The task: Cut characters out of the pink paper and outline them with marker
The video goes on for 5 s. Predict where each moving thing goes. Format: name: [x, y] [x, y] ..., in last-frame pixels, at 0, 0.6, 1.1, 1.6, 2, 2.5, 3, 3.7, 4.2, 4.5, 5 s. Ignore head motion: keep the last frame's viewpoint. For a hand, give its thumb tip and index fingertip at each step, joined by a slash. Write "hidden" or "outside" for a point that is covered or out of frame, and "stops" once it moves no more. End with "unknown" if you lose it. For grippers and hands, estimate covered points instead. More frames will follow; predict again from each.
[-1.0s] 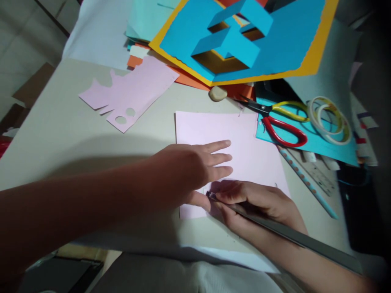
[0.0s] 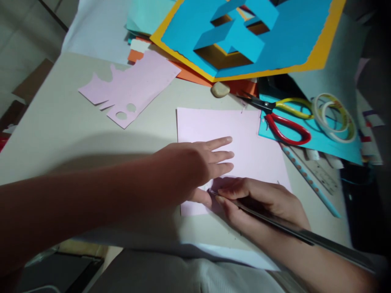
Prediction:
metal craft knife: [281, 226] [283, 209] [284, 212] [284, 210] [282, 222] [280, 223] [281, 221] [281, 222] [280, 223] [278, 226] [283, 224]
left hand: [212, 203]/[229, 168] [210, 200]/[229, 162] [210, 200]/[230, 160] [209, 201]/[232, 158] [210, 204]/[234, 159] [212, 208]/[233, 161] [209, 205]/[232, 162] stops
right hand: [220, 200]/[223, 208] [223, 192]/[224, 202] [223, 190]/[222, 198] [224, 190]/[225, 200] [225, 202]/[221, 210] [222, 204]/[220, 209] [223, 199]/[222, 210] [223, 202]/[223, 209] [222, 204]/[224, 210] [222, 204]/[223, 214] [223, 204]/[227, 211]

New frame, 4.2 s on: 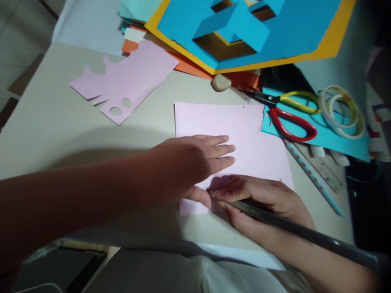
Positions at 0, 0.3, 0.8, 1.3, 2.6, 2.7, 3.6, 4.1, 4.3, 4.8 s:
metal craft knife: [283, 225] [282, 228] [286, 226] [296, 215] [288, 224] [287, 224] [285, 225] stops
left hand: [208, 203]/[232, 160] [207, 205]/[231, 160] [208, 207]/[231, 160] [213, 205]/[233, 162] [205, 185]/[234, 161] [205, 185]/[233, 161] [206, 183]/[234, 162] [203, 183]/[234, 159] stops
right hand: [221, 203]/[224, 210] [222, 204]/[223, 214] [223, 203]/[227, 211] [228, 195]/[234, 203] [225, 201]/[227, 205] [225, 201]/[227, 204] [222, 201]/[222, 205] stops

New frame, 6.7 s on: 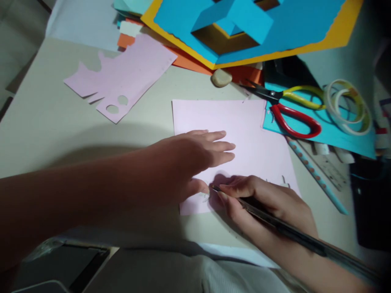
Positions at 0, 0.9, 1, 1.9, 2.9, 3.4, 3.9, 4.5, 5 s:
metal craft knife: [286, 231] [304, 208] [306, 207] [295, 229] [290, 243] [276, 213] [271, 176] [357, 276] [311, 269]
pink paper sheet with carved characters: [230, 154] [230, 154] [230, 154] [230, 154] [230, 154] [224, 153] [208, 162] [202, 152] [199, 145]
left hand: [204, 184]/[240, 161] [198, 183]/[233, 156] [198, 183]/[234, 156] [203, 174]/[233, 153] [206, 178]/[231, 158] [208, 171]/[224, 168] [210, 183]/[231, 184] [213, 187]/[238, 166] [215, 183]/[237, 158]
right hand: [224, 195]/[226, 201] [232, 185]/[237, 195] [232, 185]/[238, 195] [224, 196]/[231, 205] [226, 203]/[223, 212] [255, 191]/[250, 166] [245, 170]/[229, 160] [268, 220]/[248, 216] [233, 220]/[235, 223]

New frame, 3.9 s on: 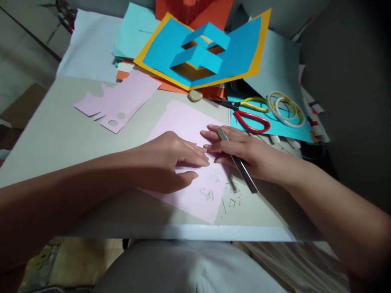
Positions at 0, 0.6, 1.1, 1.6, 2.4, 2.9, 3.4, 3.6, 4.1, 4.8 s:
metal craft knife: [237, 160] [280, 205] [259, 211] [245, 206] [239, 207] [233, 206] [233, 206] [234, 208] [235, 208] [239, 211]
pink paper sheet with carved characters: [191, 156] [186, 150] [184, 145] stops
left hand: [192, 170]/[209, 170] [197, 175]/[214, 157] [199, 173]/[214, 152] [198, 172]/[213, 153] [199, 172]/[214, 155] [201, 175]/[215, 156] [201, 175]/[214, 150] stops
right hand: [220, 159]/[207, 153] [234, 188]/[220, 187] [213, 196]/[211, 194] [210, 193]/[207, 189] [210, 191]/[207, 190] [209, 191]/[206, 190] [208, 188]/[210, 192] [207, 191]/[210, 197] [209, 190]/[211, 194] [208, 192]/[213, 196]

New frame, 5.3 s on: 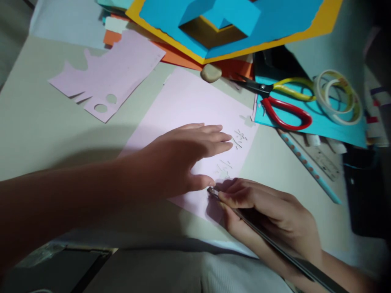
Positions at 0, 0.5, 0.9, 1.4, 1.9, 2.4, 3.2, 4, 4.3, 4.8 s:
metal craft knife: [274, 244] [283, 246] [284, 247] [285, 256] [291, 238] [291, 237] [292, 237] [291, 236] stops

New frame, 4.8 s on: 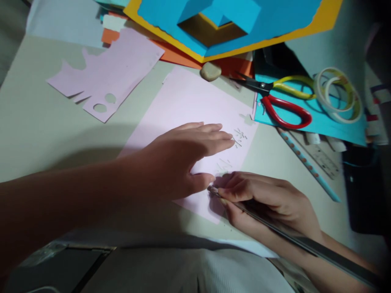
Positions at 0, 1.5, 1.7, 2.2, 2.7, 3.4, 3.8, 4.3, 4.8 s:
metal craft knife: [287, 234] [289, 233] [290, 234] [288, 237] [289, 234] [291, 231] [289, 231] [296, 228] [281, 232]

